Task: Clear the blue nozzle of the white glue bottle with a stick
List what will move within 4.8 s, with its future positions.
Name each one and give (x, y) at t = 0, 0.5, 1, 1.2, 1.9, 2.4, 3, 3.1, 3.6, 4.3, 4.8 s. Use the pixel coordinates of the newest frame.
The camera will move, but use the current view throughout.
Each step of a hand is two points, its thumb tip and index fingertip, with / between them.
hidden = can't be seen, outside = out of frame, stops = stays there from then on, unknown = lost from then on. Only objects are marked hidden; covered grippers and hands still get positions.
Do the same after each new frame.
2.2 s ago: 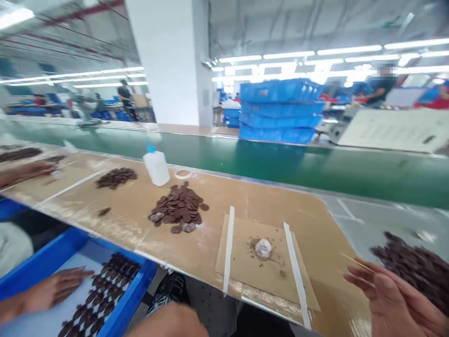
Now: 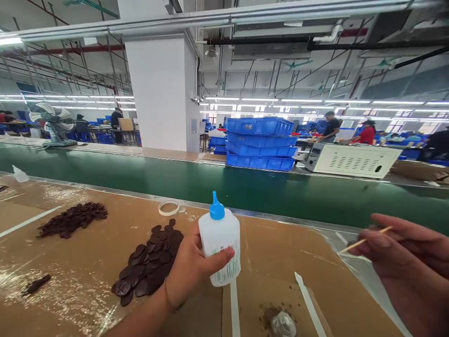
white glue bottle with blue nozzle: (220, 243) (223, 256) (226, 256) (226, 257) (227, 256) stops
thin wooden stick: (366, 240) (236, 205) (222, 207) (222, 208) (224, 213) (222, 215) (223, 216) (223, 216) (223, 218) (223, 216) (225, 220)
left hand: (233, 251)/(215, 227) (230, 269)/(221, 237) (229, 274)/(223, 237) stops
right hand: (359, 230)/(363, 222) (239, 193)/(237, 195) (222, 193)/(221, 195) (221, 196)/(221, 198) (224, 199)/(234, 214) (219, 205)/(231, 219) (217, 211)/(226, 222) (217, 209)/(228, 222) (219, 211)/(229, 226) (220, 209)/(229, 222) (219, 222)/(246, 220)

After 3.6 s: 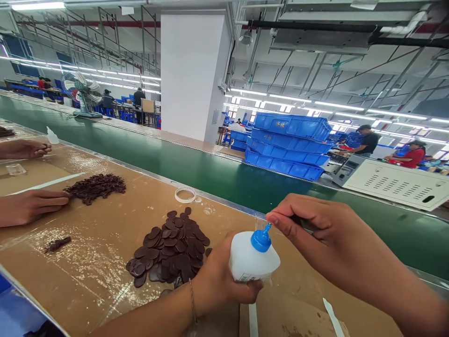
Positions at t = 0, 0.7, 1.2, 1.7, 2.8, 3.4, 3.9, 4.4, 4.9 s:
white glue bottle with blue nozzle: (253, 257) (252, 256) (253, 258) (256, 259) (258, 260) (257, 258) (250, 264) (251, 267) (251, 262)
thin wooden stick: (272, 222) (269, 219) (270, 225) (275, 227) (277, 229) (275, 225) (256, 209) (264, 221) (257, 211)
left hand: (259, 289)/(253, 241) (259, 287)/(250, 239) (260, 287)/(252, 240) (262, 288)/(254, 243) (262, 289)/(255, 245) (262, 289)/(254, 245) (252, 257)/(241, 213) (275, 217)/(269, 221) (267, 201)/(246, 211)
right hand: (269, 213)/(277, 234) (268, 211)/(274, 228) (263, 225)/(300, 231) (271, 226)/(305, 232) (268, 230)/(306, 237) (263, 222)/(301, 232) (255, 269)/(249, 229) (257, 274)/(247, 233) (250, 261)/(247, 231)

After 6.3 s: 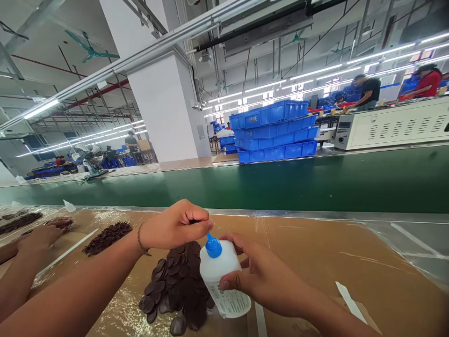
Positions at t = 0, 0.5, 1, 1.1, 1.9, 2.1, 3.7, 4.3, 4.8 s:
white glue bottle with blue nozzle: (224, 277) (221, 282) (221, 297) (227, 302) (244, 301) (247, 304) (240, 300) (243, 301) (240, 299)
thin wooden stick: (208, 231) (208, 230) (209, 240) (220, 244) (216, 267) (216, 272) (219, 258) (224, 266) (249, 246)
left hand: (214, 225)/(187, 227) (215, 225)/(189, 226) outside/(214, 259) (253, 325)/(223, 267) (255, 334)/(228, 274) outside/(231, 275) outside/(232, 271) outside/(233, 271) outside/(233, 272)
right hand: (222, 284)/(216, 244) (218, 283)/(214, 251) (225, 314)/(217, 263) (226, 296)/(229, 257) (201, 265)/(244, 263) (198, 265)/(241, 269) (213, 255)/(241, 273) (214, 262)/(244, 265) (206, 217)/(241, 233)

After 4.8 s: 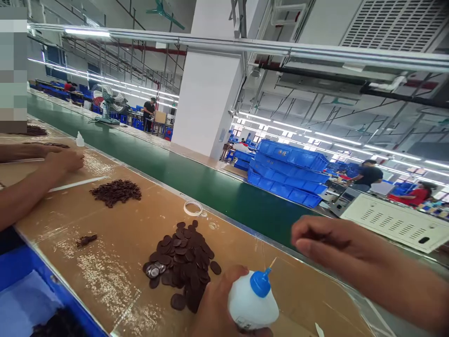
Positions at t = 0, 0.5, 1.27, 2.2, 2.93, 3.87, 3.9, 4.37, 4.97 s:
thin wooden stick: (273, 263) (267, 265) (269, 267) (276, 263) (273, 272) (271, 265) stops
right hand: (292, 229)/(300, 253) (261, 259)/(272, 282) (271, 265)/(276, 286) (292, 244)/(299, 256) (265, 268)/(300, 285) (267, 262)/(293, 279) (268, 261)/(293, 281) (267, 263)/(292, 280) (265, 269)/(295, 284)

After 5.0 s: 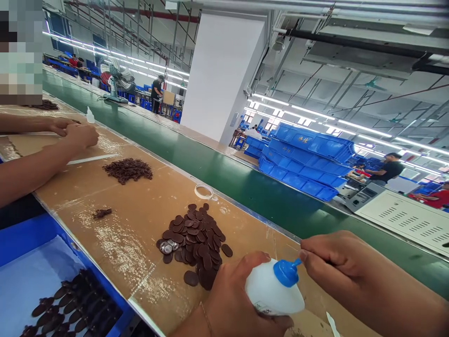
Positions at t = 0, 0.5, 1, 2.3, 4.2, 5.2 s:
white glue bottle with blue nozzle: (274, 289) (272, 289) (264, 288) (263, 288) outside outside
thin wooden stick: (303, 258) (304, 260) (305, 260) (303, 253) outside outside
left hand: (283, 323)/(271, 261) (279, 318)/(269, 261) (271, 303)/(258, 256) (272, 311)/(259, 259) outside/(264, 302) unknown
right hand: (297, 260)/(333, 280) (302, 260)/(342, 275) (307, 263)/(344, 275) (300, 262)/(330, 285) outside/(331, 333) unknown

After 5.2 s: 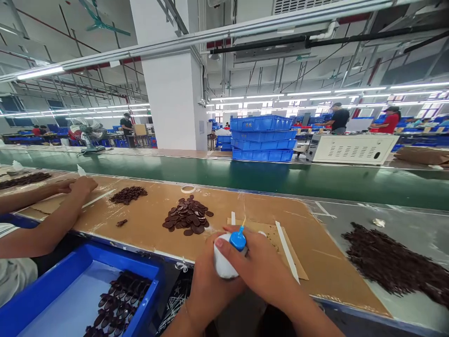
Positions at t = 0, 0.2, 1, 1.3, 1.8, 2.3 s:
white glue bottle with blue nozzle: (229, 256) (219, 224) (218, 205) (217, 205) (218, 208) (217, 216)
thin wooden stick: (243, 223) (229, 196) (224, 180) (223, 180) (223, 182) (216, 190)
left hand: (246, 271)/(230, 237) (232, 234)/(218, 214) (230, 212)/(218, 195) (230, 212)/(220, 196) (228, 215)/(217, 204) (217, 227)/(208, 199)
right hand: (220, 237)/(220, 240) (209, 208)/(216, 218) (209, 192)/(208, 199) (205, 191)/(207, 199) (209, 207)/(212, 191) (210, 212)/(218, 201)

